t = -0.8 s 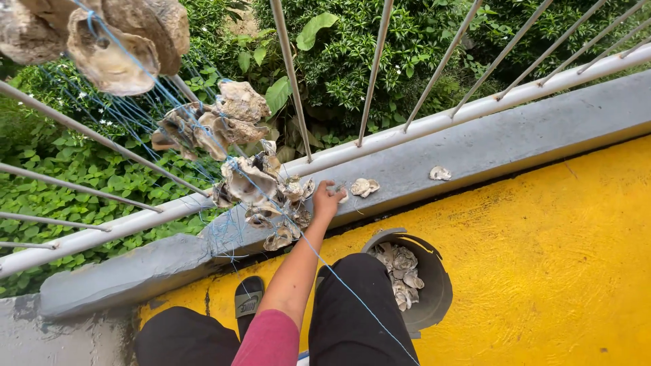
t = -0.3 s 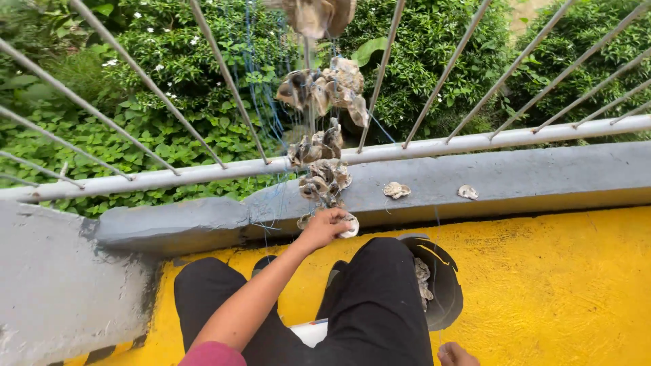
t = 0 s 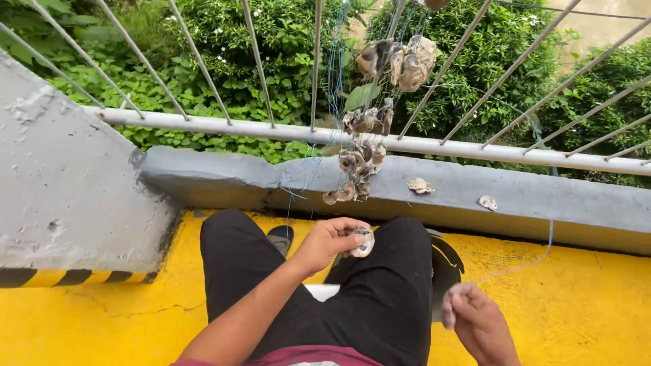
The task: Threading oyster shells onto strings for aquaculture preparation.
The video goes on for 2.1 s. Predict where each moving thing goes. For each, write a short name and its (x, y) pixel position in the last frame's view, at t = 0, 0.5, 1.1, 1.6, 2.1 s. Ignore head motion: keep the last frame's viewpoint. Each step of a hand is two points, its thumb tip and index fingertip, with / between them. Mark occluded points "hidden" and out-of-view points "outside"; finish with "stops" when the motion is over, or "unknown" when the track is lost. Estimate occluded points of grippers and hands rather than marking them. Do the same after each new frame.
small white oyster shell: (362, 242) (349, 277) (355, 275) (343, 278) (335, 280)
thin blue string: (550, 239) (493, 223) (508, 216) (473, 203) (438, 204)
left hand: (360, 238)/(367, 228) (345, 274)/(347, 261) (352, 271)/(351, 249) (338, 272)/(342, 264) (329, 298)/(327, 295)
right hand: (455, 297)/(452, 297) (391, 263)/(393, 261) (373, 258)/(372, 256) (357, 255)/(353, 260) (345, 272)/(339, 264)

